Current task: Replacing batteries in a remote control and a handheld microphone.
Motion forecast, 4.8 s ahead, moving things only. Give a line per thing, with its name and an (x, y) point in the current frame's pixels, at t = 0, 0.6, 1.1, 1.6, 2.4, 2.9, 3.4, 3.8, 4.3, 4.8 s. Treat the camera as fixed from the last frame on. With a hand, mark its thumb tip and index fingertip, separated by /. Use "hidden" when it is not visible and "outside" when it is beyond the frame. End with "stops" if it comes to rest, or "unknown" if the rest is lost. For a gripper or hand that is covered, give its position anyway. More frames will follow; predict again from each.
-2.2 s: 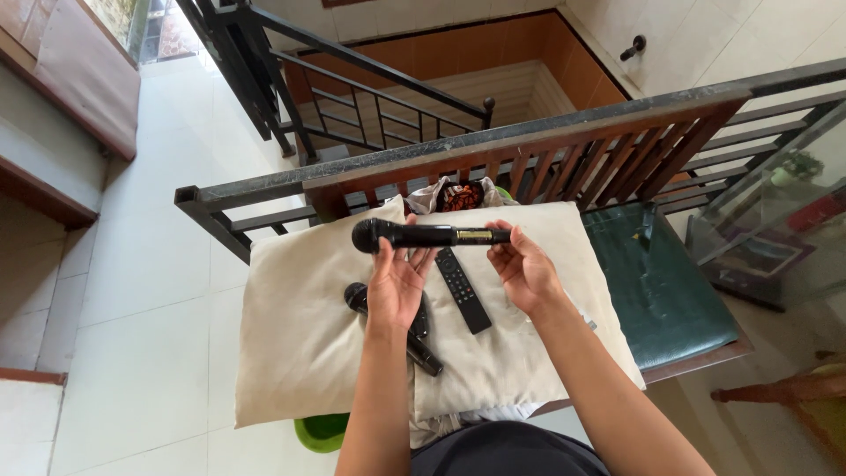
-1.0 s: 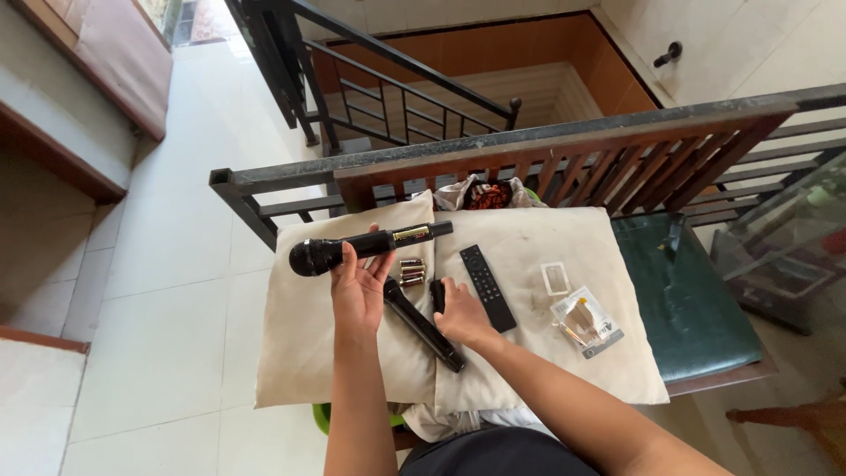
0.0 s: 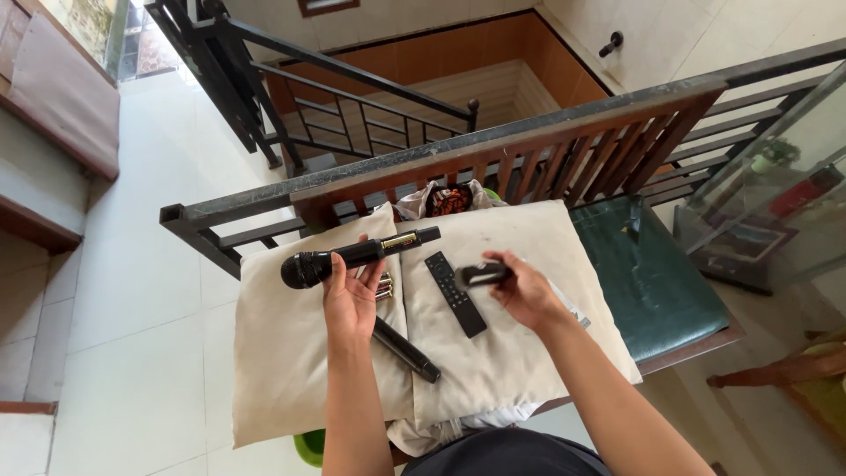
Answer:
black handheld microphone: (358, 254) (357, 257) (358, 247) (367, 250) (384, 253) (410, 252) stops
black microphone battery cover sleeve: (486, 274) (515, 228) (508, 218) (502, 215) (479, 241) (463, 252) (460, 254) (454, 253) (459, 254) (461, 256)
left hand: (333, 256)/(339, 248) (331, 261)/(338, 254) (330, 252)/(342, 244) (342, 253)/(348, 245) (359, 251)/(365, 244) (387, 251)/(391, 245) (382, 253)/(389, 247) stops
right hand: (509, 252)/(486, 257) (541, 225)/(518, 233) (539, 219)/(517, 227) (541, 210)/(518, 218) (513, 221)/(496, 225) (491, 234)/(474, 240) (483, 233)/(475, 257) (492, 237)/(481, 242) (495, 228)/(488, 269) (490, 237)/(490, 268)

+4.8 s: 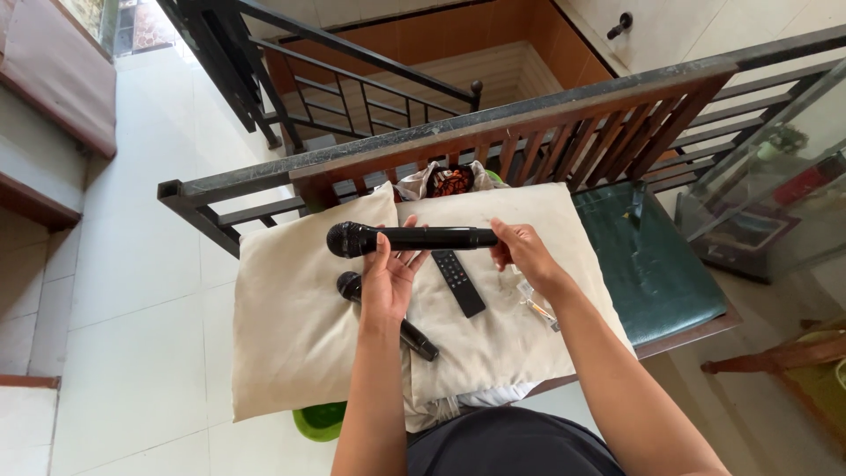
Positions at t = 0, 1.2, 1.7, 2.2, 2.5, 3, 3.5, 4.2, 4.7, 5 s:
black microphone battery cover sleeve: (465, 238) (464, 240) (461, 238) (464, 238) (463, 239) (462, 238) (462, 241) (457, 247) (431, 276) (431, 276)
left hand: (381, 236)/(387, 230) (378, 237)/(387, 230) (377, 236)/(385, 228) (378, 236)/(387, 227) (379, 236)/(387, 229) (377, 238)/(385, 229) (378, 237)/(385, 232) (395, 235)/(397, 226) (403, 225)/(394, 228) (407, 225)/(399, 228)
right hand: (494, 221)/(493, 252) (492, 229)/(488, 247) (488, 230)/(484, 240) (501, 219)/(493, 237) (491, 226)/(491, 247) (488, 233)/(487, 237) (485, 235)/(485, 243) (457, 266)/(461, 241) (421, 295)/(439, 294) (426, 301)/(443, 297)

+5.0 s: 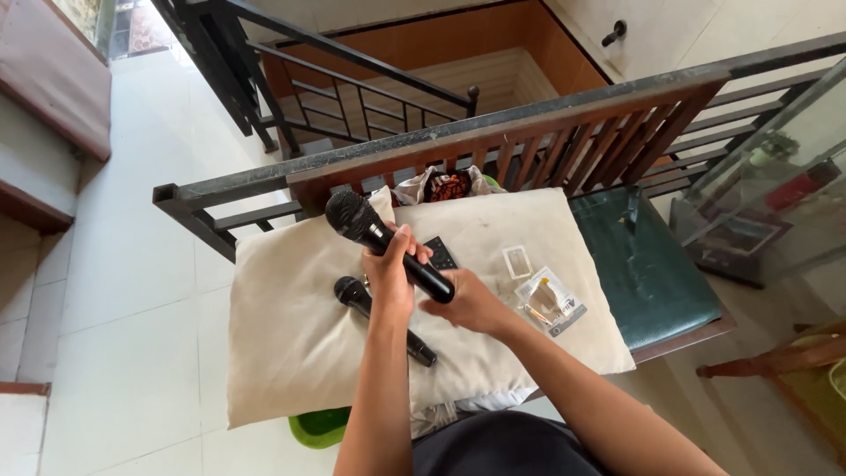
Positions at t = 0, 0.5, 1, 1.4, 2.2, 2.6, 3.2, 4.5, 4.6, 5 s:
black handheld microphone: (395, 250) (400, 251) (402, 249) (440, 238) (440, 234) (442, 215) (441, 224) (462, 260) (465, 252) (452, 246)
black microphone battery cover sleeve: (431, 280) (434, 282) (433, 284) (470, 291) (497, 233) (508, 207) (492, 217) (428, 296) (425, 286) (400, 254)
left hand: (407, 229)/(399, 232) (418, 228)/(407, 237) (424, 231)/(413, 233) (426, 234)/(430, 213) (350, 234)/(360, 212) (298, 236)/(339, 188) (321, 247)/(357, 212) (413, 285)/(428, 276) (409, 278)/(422, 269) (385, 252)/(381, 233)
right hand: (426, 305)/(443, 301) (433, 297)/(440, 294) (422, 309)/(438, 304) (458, 300)/(451, 303) (533, 205)/(491, 206) (597, 175)/(530, 152) (575, 191)/(516, 172) (477, 251)/(465, 241) (489, 246)/(471, 232) (563, 214)/(501, 211)

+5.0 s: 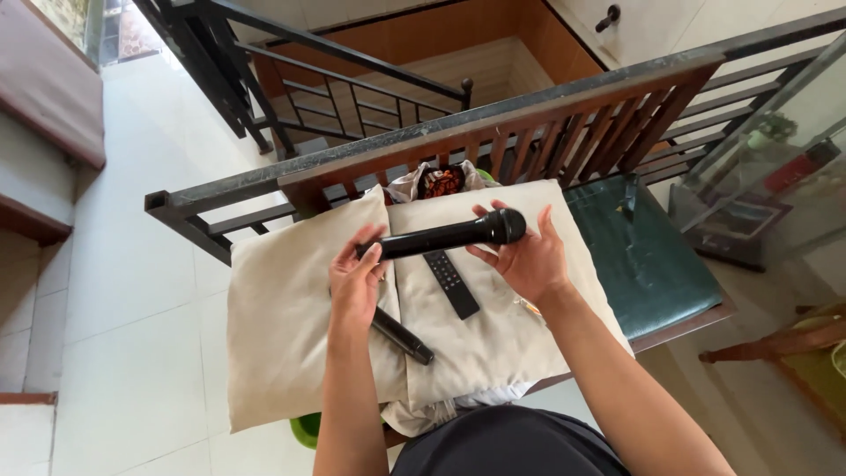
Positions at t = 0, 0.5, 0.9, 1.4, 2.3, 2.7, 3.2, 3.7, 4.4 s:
black handheld microphone: (443, 238) (447, 254) (459, 251) (462, 275) (423, 293) stops
black microphone battery cover sleeve: (390, 247) (392, 258) (408, 267) (465, 324) (435, 326) (430, 323) (438, 322) stops
black remote control: (449, 279) (449, 279) (449, 279) (449, 279) (449, 279) (449, 279) (396, 243) (454, 312) (582, 386)
left hand: (376, 246)/(372, 227) (343, 235)/(360, 210) (413, 274)/(414, 246) (481, 319)/(476, 310) (388, 317)/(376, 315) (383, 308)/(376, 310) (392, 294)/(393, 298) (415, 275)/(410, 273) (417, 257)/(420, 266)
right hand: (552, 202)/(490, 201) (553, 202)/(499, 191) (562, 192)/(523, 189) (455, 222)/(464, 188) (403, 270)/(406, 232) (401, 263)/(409, 235) (439, 296)/(454, 256) (469, 298)/(474, 291) (520, 241)/(501, 257)

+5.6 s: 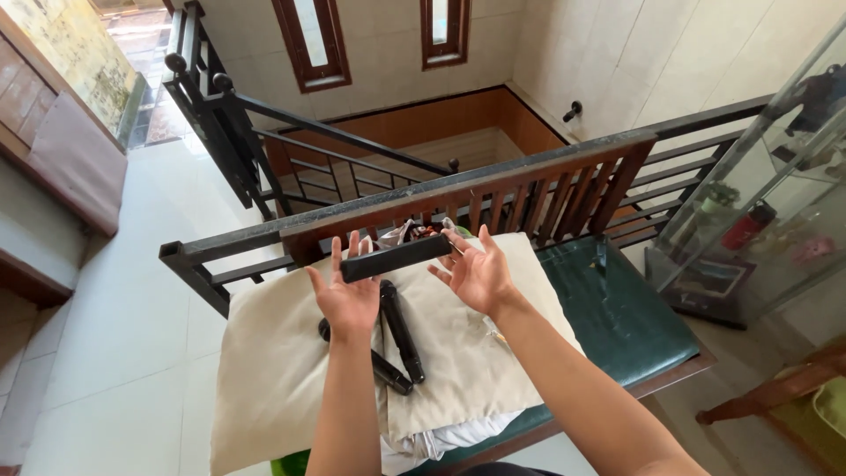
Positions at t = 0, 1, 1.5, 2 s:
black remote control: (395, 258) (403, 265) (406, 266) (411, 270)
left hand: (307, 266)/(337, 236) (354, 281)/(348, 255) (355, 270)/(356, 272) (360, 269)/(361, 273)
right hand: (484, 226)/(440, 229) (448, 260)/(451, 239) (456, 248)/(463, 261) (455, 251)/(451, 257)

